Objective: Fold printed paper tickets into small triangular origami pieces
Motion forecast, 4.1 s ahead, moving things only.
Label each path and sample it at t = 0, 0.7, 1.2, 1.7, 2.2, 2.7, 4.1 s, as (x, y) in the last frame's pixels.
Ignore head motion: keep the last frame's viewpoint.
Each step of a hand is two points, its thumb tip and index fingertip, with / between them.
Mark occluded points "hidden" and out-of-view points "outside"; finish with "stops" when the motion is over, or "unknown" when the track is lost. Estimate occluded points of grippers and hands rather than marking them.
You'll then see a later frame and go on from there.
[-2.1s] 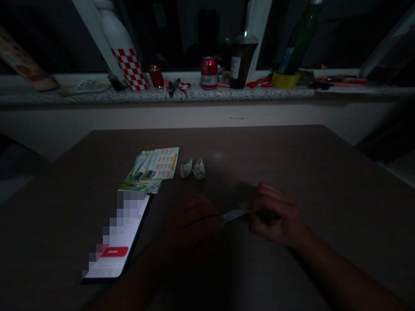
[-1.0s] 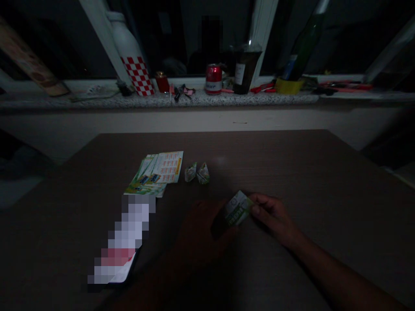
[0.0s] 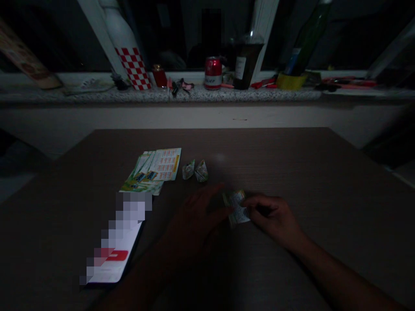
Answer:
green and white printed paper ticket: (236, 209) (233, 216) (233, 218) (233, 217) (235, 215) stops
left hand: (212, 223)/(234, 210) (222, 229)/(229, 230) (219, 232)/(231, 234) (222, 230)/(229, 231) (224, 217)/(222, 220) (224, 215)/(223, 218) (225, 215)/(223, 217)
right hand: (248, 210)/(242, 208) (244, 215)/(240, 214) (239, 224)/(228, 213) (240, 225)/(229, 216) (245, 228)/(230, 215) (241, 226)/(231, 211) (237, 221)/(229, 216)

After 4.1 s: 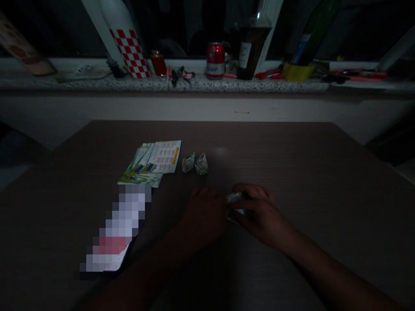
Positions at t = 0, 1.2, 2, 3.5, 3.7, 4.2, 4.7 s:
left hand: (224, 208)/(222, 210) (224, 207)/(222, 209) (224, 208)/(222, 209) (217, 212)/(212, 213) (210, 210)/(208, 213) (215, 218)/(227, 211) (224, 218)/(228, 211)
right hand: (236, 214)/(228, 209) (240, 220)/(229, 208) (237, 217)/(229, 210) (241, 221)/(228, 209) (241, 222)/(228, 209) (242, 223)/(229, 212) (239, 219)/(233, 216)

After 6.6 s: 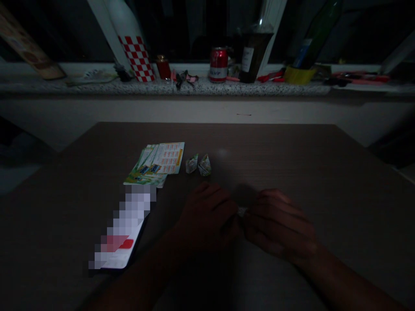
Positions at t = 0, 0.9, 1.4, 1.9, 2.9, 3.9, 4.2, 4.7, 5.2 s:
green and white printed paper ticket: (241, 212) (241, 206) (241, 202) (243, 206) (235, 209) (240, 204) (238, 211) (236, 215) (236, 214)
left hand: (234, 213)/(231, 218) (230, 207)/(231, 204) (239, 216)/(234, 220) (238, 215)/(234, 218) (232, 206)/(227, 197) (235, 222)/(241, 221) (229, 229)/(233, 229) (228, 229)/(232, 230) (227, 226)/(231, 225)
right hand: (243, 224)/(244, 225) (255, 211)/(254, 216) (244, 215)/(244, 217) (251, 208)/(254, 214) (245, 206)/(247, 211) (244, 202)/(240, 203) (244, 210)/(241, 212) (243, 218)/(234, 213) (245, 221)/(234, 211)

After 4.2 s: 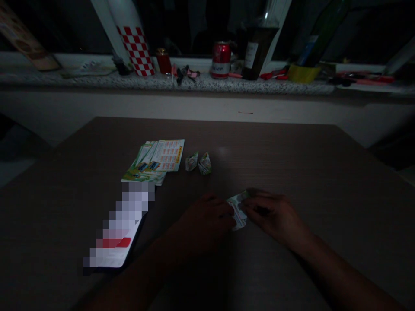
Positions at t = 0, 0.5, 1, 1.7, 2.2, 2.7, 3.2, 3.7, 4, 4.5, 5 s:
left hand: (229, 229)/(232, 229) (228, 229)/(231, 230) (227, 225)/(231, 225) (230, 219)/(232, 220) (231, 210)/(226, 212) (230, 208)/(226, 213) (231, 208)/(226, 213) (229, 207)/(225, 210) (229, 207)/(226, 210) (236, 213)/(225, 209) (224, 211)/(224, 209)
right hand: (245, 209)/(241, 211) (243, 217)/(234, 213) (245, 220)/(234, 210) (247, 220)/(236, 209) (248, 221)/(238, 208) (244, 218)/(239, 208) (246, 220)/(238, 208) (245, 221)/(234, 210) stops

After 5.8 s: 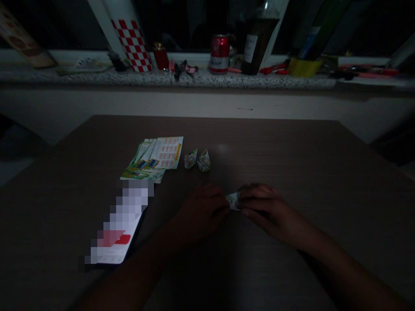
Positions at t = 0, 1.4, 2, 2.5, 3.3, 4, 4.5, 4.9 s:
green and white printed paper ticket: (233, 201) (246, 234) (245, 226) (243, 218) (236, 231) (235, 222) stops
left hand: (227, 210)/(228, 213) (243, 215)/(228, 226) (235, 207)/(228, 224) (235, 212)/(236, 214) (240, 219)/(239, 217) (229, 209)/(230, 206) (224, 215)/(231, 218) (224, 238)/(230, 225)
right hand: (244, 213)/(236, 212) (245, 218)/(245, 225) (245, 211)/(242, 209) (246, 210)/(243, 209) (242, 219)/(241, 212) (237, 210)/(239, 211) (238, 216)/(233, 220) (245, 237)/(234, 225)

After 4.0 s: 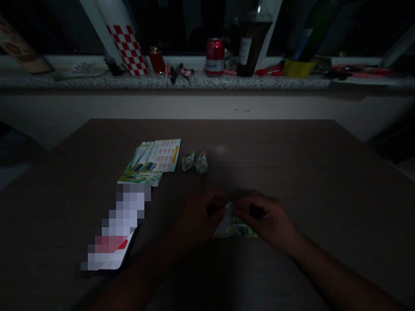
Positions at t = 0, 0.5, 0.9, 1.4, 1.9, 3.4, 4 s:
left hand: (227, 210)/(227, 207) (222, 216)/(229, 219) (222, 240)/(228, 227) (219, 234)/(225, 228) (225, 221)/(227, 222) (223, 220)/(222, 222) (235, 224)/(222, 216)
right hand: (235, 211)/(236, 212) (236, 217)/(231, 222) (243, 239)/(231, 227) (240, 238)/(234, 230) (236, 225)/(234, 226) (245, 224)/(235, 220) (245, 224)/(233, 219)

